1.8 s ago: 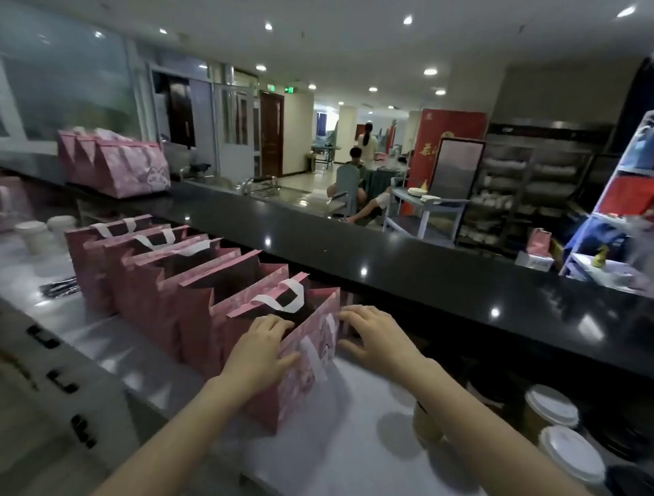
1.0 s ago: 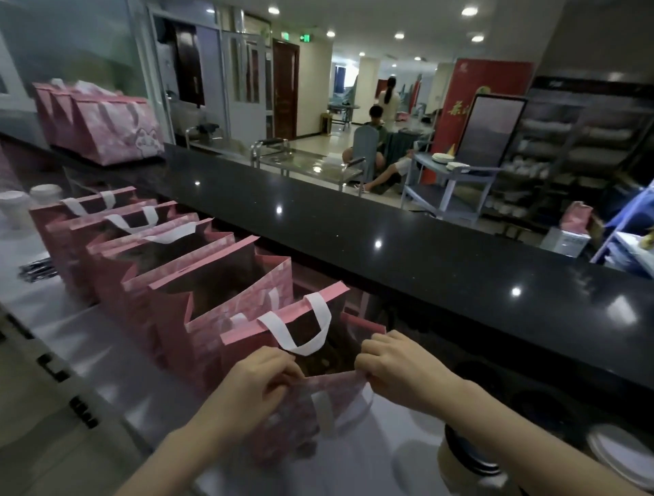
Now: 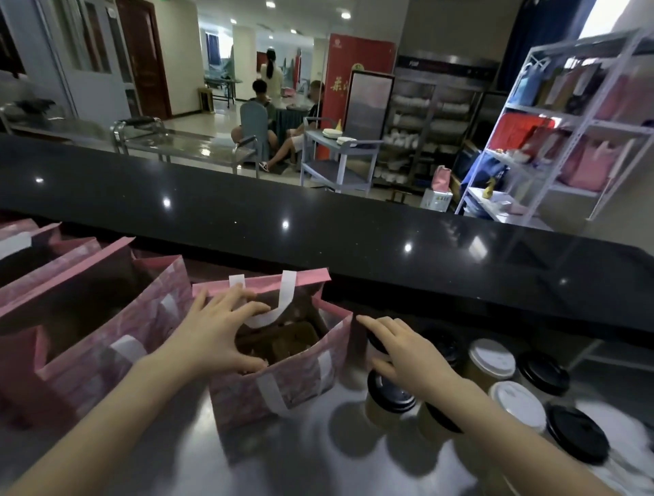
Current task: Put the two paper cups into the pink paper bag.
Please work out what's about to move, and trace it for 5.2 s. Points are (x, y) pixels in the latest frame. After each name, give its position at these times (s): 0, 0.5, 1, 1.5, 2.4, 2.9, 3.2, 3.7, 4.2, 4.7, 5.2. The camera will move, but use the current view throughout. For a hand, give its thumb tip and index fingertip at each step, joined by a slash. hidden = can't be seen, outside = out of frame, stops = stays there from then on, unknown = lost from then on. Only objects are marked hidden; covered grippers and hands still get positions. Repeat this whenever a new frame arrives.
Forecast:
pink bag with white handles: (278, 353) (292, 369) (289, 368) (280, 367) (272, 349) (265, 344) (265, 342) (262, 345) (284, 350) (306, 350) (302, 347)
brown paper cup with black lid: (388, 399) (384, 399) (354, 322) (328, 383) (255, 359) (251, 359) (245, 362) (246, 375) (280, 363) stops
left hand: (268, 360)/(271, 301) (291, 385)/(290, 302) (289, 390)/(278, 308) (264, 394)/(273, 319) (257, 402)/(241, 294) (251, 392)/(234, 289) (248, 393)/(233, 289) (252, 391)/(238, 288) (288, 363)/(273, 276) (312, 336)/(305, 289) (294, 364)/(276, 289)
right hand: (370, 357)/(358, 314) (391, 412)/(373, 365) (375, 360)/(329, 287) (330, 418)/(304, 360) (263, 371)/(245, 328) (259, 369)/(239, 327) (252, 370)/(234, 327) (251, 391)/(229, 353) (325, 333)/(334, 323) (392, 325)/(387, 308) (378, 358)/(369, 321)

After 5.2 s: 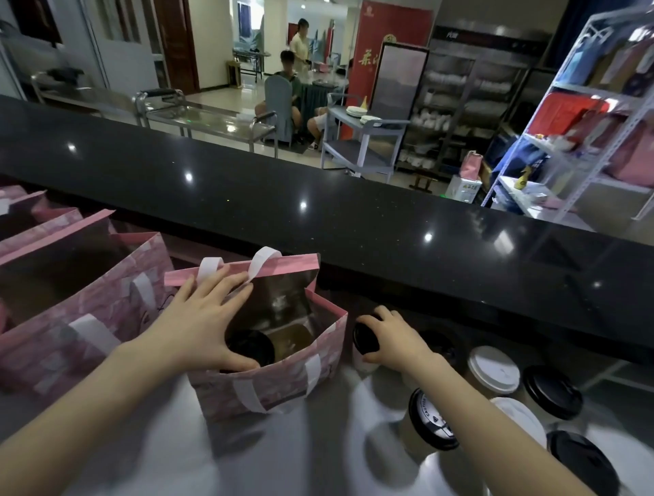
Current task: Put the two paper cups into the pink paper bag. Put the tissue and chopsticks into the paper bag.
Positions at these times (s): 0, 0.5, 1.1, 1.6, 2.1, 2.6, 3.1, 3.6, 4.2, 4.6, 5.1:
pink bag with white handles: (266, 343) (279, 342) (282, 341) (286, 343) (290, 351) (284, 352) (297, 350) (244, 332) stops
white paper cup with black lid: (366, 346) (358, 276) (316, 342) (290, 349) (276, 353) (253, 333) (253, 333) hidden hidden hidden hidden
white tissue: hidden hidden hidden hidden hidden hidden hidden (629, 466) (629, 466) (631, 472) outside
left hand: (257, 360)/(251, 276) (272, 373)/(263, 281) (269, 392)/(261, 284) (271, 396)/(266, 287) (267, 385)/(261, 281) (251, 354)/(249, 273) (266, 347)/(261, 281) (385, 357)/(389, 337) outside (624, 449)/(626, 427) outside
right hand: (363, 357)/(358, 315) (364, 304)/(346, 234) (319, 350)/(296, 310) (294, 356)/(280, 317) (287, 369)/(274, 324) (266, 343)/(270, 306) (343, 322)/(342, 307) (426, 354)/(422, 349) outside (642, 465)/(652, 448) outside

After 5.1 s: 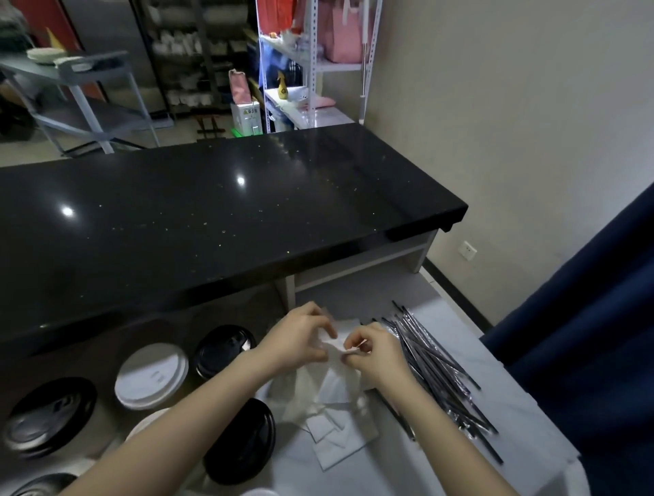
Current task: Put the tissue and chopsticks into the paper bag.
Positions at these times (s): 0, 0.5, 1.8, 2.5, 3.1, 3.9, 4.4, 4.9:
white tissue: (337, 370) (173, 361) outside hidden hidden hidden hidden hidden
wrapped dark chopsticks: hidden hidden hidden hidden (407, 361) (406, 362) (299, 342) outside
left hand: (330, 354)/(336, 333) (169, 343)/(159, 339) outside (27, 392)/(37, 385) (392, 351)/(396, 342) (396, 357)/(397, 329) (284, 351)/(297, 325) outside
right hand: (344, 361)/(345, 350) (190, 338)/(190, 327) outside (135, 375)/(135, 364) (411, 381)/(428, 364) (436, 369)/(425, 364) (326, 343)/(316, 334) outside

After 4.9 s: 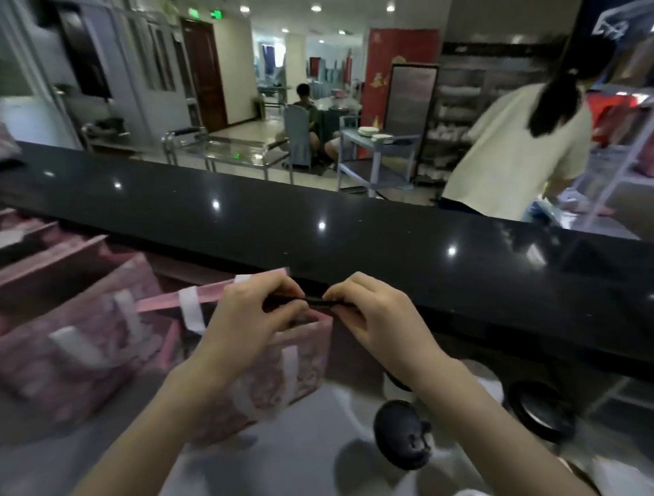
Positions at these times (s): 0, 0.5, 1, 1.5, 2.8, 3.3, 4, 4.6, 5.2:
pink bag with white handles: (250, 368) (276, 368) (277, 367) (276, 366) (270, 372) (269, 373) (271, 380) (267, 374) (259, 381)
wrapped dark chopsticks: (315, 302) (188, 328) (219, 343) (245, 333) hidden hidden hidden hidden hidden
left hand: (305, 308)/(304, 300) (168, 347)/(172, 299) (160, 341)/(185, 291) (203, 362)/(208, 282) (189, 336)/(185, 332) (193, 337)/(186, 327) (250, 327)/(252, 318) (200, 338)/(206, 322) (198, 373)/(198, 369)
right hand: (335, 308)/(327, 296) (228, 321)/(211, 319) (239, 337)/(228, 319) (274, 285)/(266, 269) (299, 331)/(291, 323) (307, 331)/(296, 325) (265, 332)/(262, 326) (311, 333)/(302, 319) (304, 307)/(299, 292)

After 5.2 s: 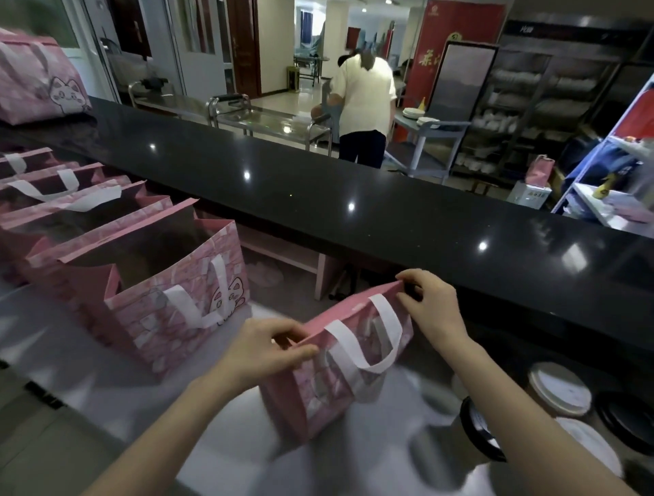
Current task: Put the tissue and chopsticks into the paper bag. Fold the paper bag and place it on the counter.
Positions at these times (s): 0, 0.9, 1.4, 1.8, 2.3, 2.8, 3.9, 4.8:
pink bag with white handles: (337, 358) (329, 415) (402, 453) (496, 305) (515, 229) (535, 213) (521, 211) (521, 211)
pink bag with white handles: (161, 288) (161, 288) (161, 288) (161, 288) (161, 288) (161, 288) (180, 289) (274, 310)
left hand: (317, 348)/(315, 344) outside/(290, 409) outside/(346, 432) (443, 368)/(432, 278) (479, 273)/(475, 214) (500, 252)/(490, 204) (161, 281)/(148, 258) (226, 308)/(227, 304)
right hand: (400, 294)/(395, 278) outside/(380, 435) outside/(471, 481) (506, 390)/(575, 313) (526, 288)/(572, 227) (543, 266)/(583, 216) (239, 254)/(224, 241) (325, 310)/(315, 307)

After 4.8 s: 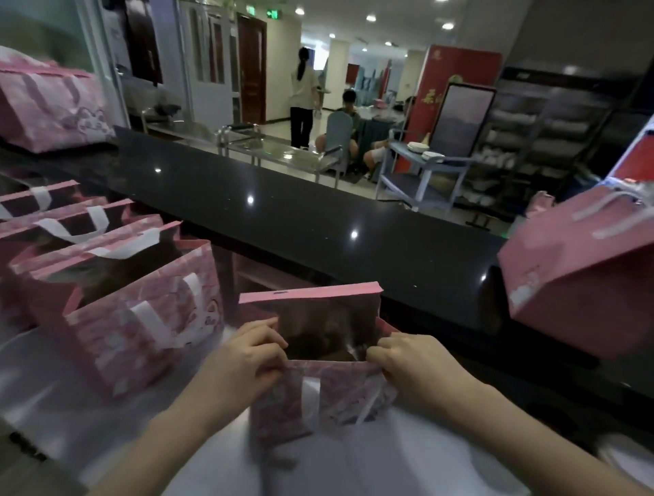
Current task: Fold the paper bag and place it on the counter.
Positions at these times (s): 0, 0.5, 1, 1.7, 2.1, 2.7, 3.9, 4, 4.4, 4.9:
pink bag with white handles: (319, 368) (444, 398) (459, 409) (457, 422) (454, 434) (466, 427) (477, 434) (479, 432) (486, 437) (492, 443)
brown paper cup with black lid: outside outside outside (629, 432) (458, 380) (395, 417) hidden hidden hidden (467, 435)
left hand: (283, 376)/(286, 372) (390, 384)/(397, 382) (414, 365)/(424, 317) (430, 416)/(436, 329) (428, 417)/(430, 325) (410, 462)/(429, 343) (489, 417)/(475, 332) (494, 416)/(478, 333) (485, 426)/(473, 335) (492, 457)/(470, 346)
right hand: (391, 380)/(381, 377) (510, 422)/(491, 407) outside/(566, 449) outside/(618, 384) (475, 413)/(447, 333) (408, 441)/(390, 381) (529, 461)/(516, 409) (537, 452)/(524, 410) (569, 448)/(553, 396) (558, 460)/(537, 401)

